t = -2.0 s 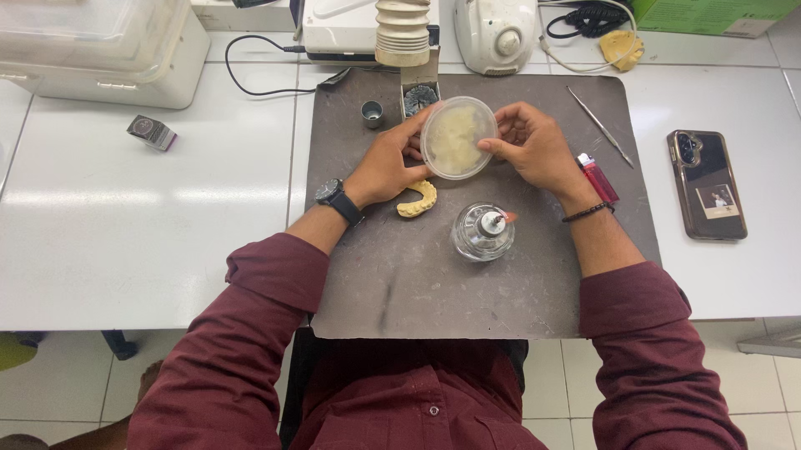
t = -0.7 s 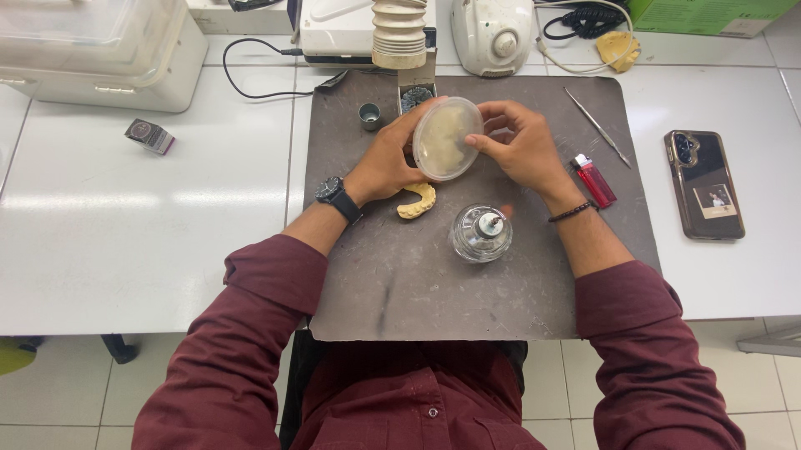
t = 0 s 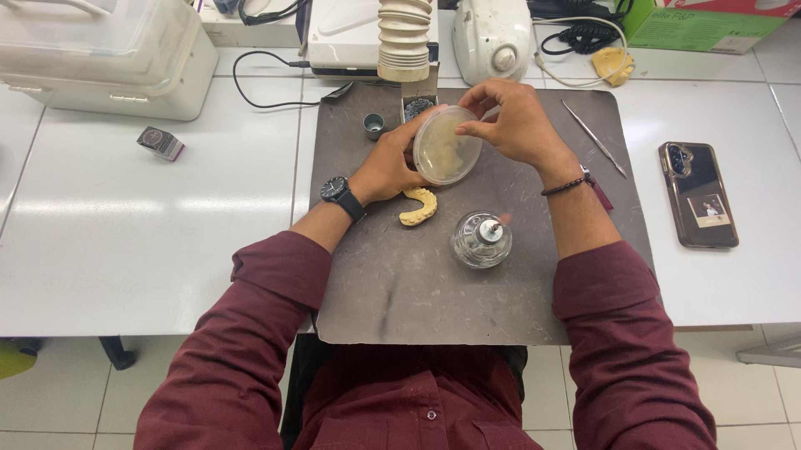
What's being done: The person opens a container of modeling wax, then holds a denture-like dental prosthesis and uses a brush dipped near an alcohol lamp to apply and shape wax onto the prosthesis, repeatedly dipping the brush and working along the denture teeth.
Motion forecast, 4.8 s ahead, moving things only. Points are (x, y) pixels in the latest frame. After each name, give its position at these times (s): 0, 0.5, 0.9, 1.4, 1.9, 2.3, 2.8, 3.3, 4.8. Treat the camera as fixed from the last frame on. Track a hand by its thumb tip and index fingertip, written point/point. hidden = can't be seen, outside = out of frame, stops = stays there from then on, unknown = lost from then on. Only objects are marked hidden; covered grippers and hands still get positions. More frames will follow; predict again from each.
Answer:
clear plastic tub of pale wax: (444, 145) (443, 147) (443, 146) (441, 148) (434, 132) (439, 138) (446, 139) (448, 137) (317, 147)
clear round plastic lid: (449, 144) (447, 146) (447, 145) (446, 145) (496, 104) (517, 121) stops
left hand: (453, 184)/(454, 92) (450, 186)/(453, 94) (452, 185)/(453, 94) (451, 184)/(455, 93) (449, 172)/(432, 76) (447, 182)/(437, 86) (440, 184)/(433, 82) (448, 170)/(435, 84) (316, 144)/(286, 101)
right hand: (452, 129)/(459, 104) (453, 130)/(462, 107) (454, 130)/(464, 106) (453, 134)/(470, 117) (516, 104)/(536, 86) (498, 140)/(523, 117) (472, 126)/(469, 121) (481, 147)/(452, 136) (535, 75)/(530, 58)

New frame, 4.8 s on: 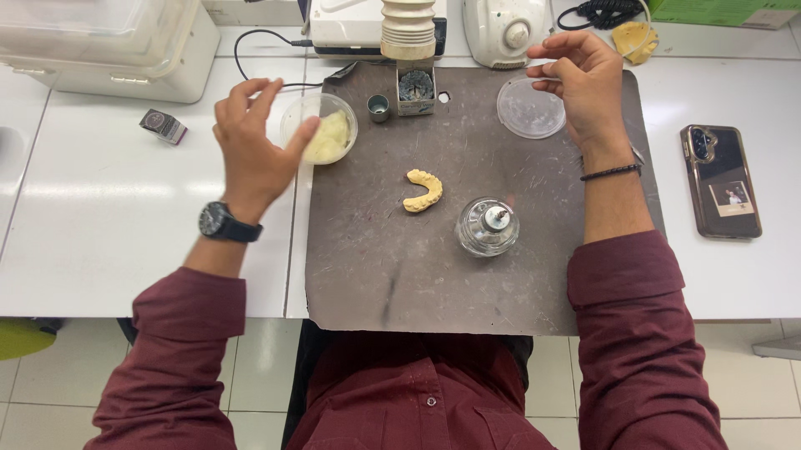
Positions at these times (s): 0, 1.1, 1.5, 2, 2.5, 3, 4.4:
glass alcohol lamp: (488, 228) (483, 167) (482, 133) stops
yellow horseshoe-shaped dental model: (429, 191) (430, 178) (434, 183) (442, 182) (445, 184) (445, 185) (448, 173)
left hand: (320, 128)/(289, 82) (426, 205)/(434, 153) (429, 207)/(431, 163) (443, 207)/(438, 160) (447, 210)/(437, 159) (449, 211)/(435, 157) (455, 202)/(437, 146)
right hand: (550, 53)/(545, 35) (478, 199)/(518, 101) (495, 163)/(546, 90) (449, 226)/(447, 191) (452, 223)/(450, 191) (453, 217)/(454, 192) (454, 228)/(450, 192)

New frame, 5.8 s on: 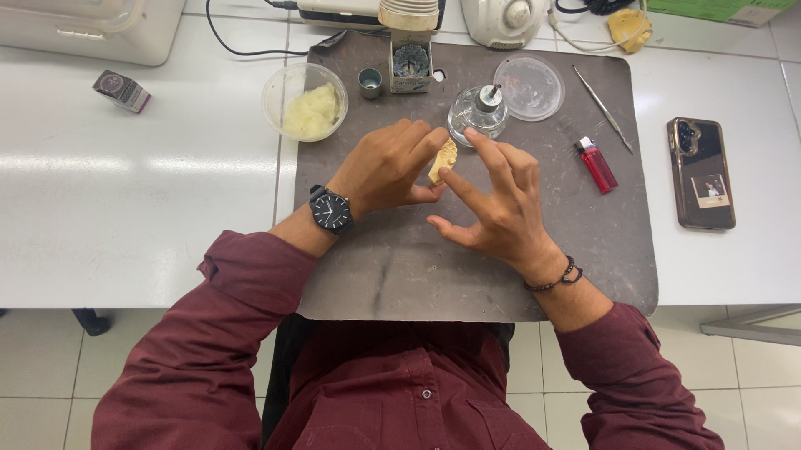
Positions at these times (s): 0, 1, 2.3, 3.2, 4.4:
left hand: (440, 181)/(444, 132) (440, 151)/(447, 129) (445, 165)/(446, 148) (444, 158)/(445, 140) (431, 172)/(430, 154)
right hand: (429, 217)/(443, 177) (471, 174)/(475, 144) (468, 185)/(475, 161) (472, 174)/(481, 156) (458, 182)/(465, 163)

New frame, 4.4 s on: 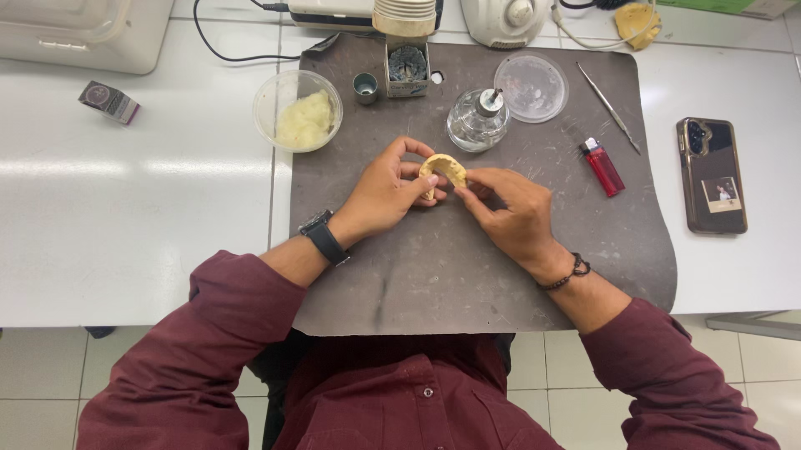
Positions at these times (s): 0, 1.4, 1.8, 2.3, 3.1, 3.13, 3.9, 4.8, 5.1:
yellow horseshoe-shaped dental model: (443, 170) (450, 172) (453, 179) (458, 168) (460, 175) stops
left hand: (430, 177)/(430, 157) (438, 172)/(441, 156) (441, 179)/(446, 165) (441, 166)/(446, 153) (447, 180)/(452, 160) (447, 180)/(452, 160) (449, 177)/(454, 154) (449, 187)/(452, 164) (448, 188)/(452, 164)
right hand: (459, 188)/(465, 168) (470, 193)/(471, 168) (463, 203)/(472, 182) (471, 192)/(483, 173) (470, 193)/(483, 182) (471, 193)/(484, 182) (476, 191)/(495, 183) (473, 190)/(488, 177) (472, 189)/(488, 176)

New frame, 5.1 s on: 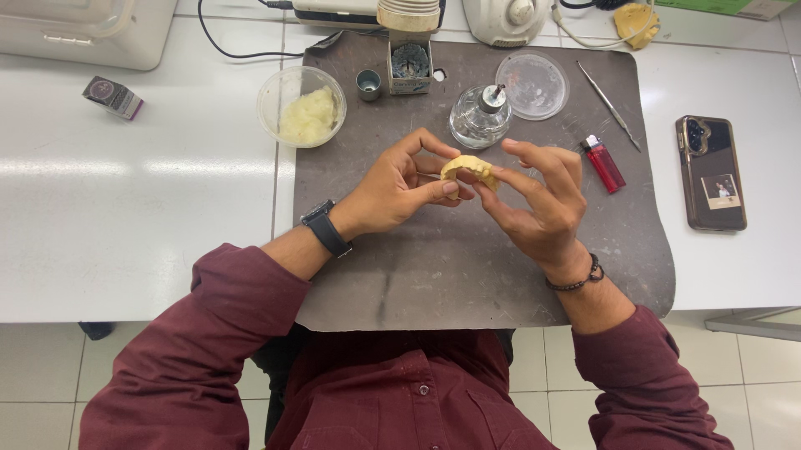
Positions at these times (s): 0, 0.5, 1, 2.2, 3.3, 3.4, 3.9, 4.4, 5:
left hand: (451, 184)/(454, 160) (449, 181)/(452, 164) (450, 178)/(451, 154) (446, 191)/(462, 165) (450, 188)/(466, 159) (452, 190)/(467, 161) (452, 195)/(469, 162) (448, 178)/(466, 147) (451, 180)/(462, 158)
right hand: (474, 185)/(490, 171) (467, 194)/(474, 188) (475, 185)/(495, 170) (473, 192)/(476, 180) (472, 188)/(487, 176) (471, 192)/(484, 180) (474, 186)/(494, 179) (479, 185)/(493, 171) (465, 195)/(469, 176)

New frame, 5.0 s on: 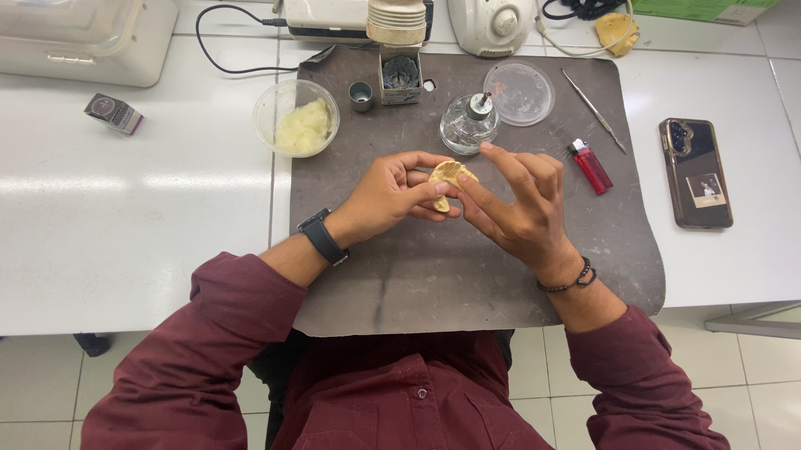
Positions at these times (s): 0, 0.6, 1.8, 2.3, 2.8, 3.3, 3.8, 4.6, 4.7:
right hand: (458, 200)/(461, 181) (459, 202)/(461, 187) (471, 190)/(487, 174) (472, 188)/(480, 171) (465, 193)/(461, 175) (466, 192)/(470, 177) (461, 203)/(469, 185) (463, 193)/(471, 178) (465, 190)/(473, 178)

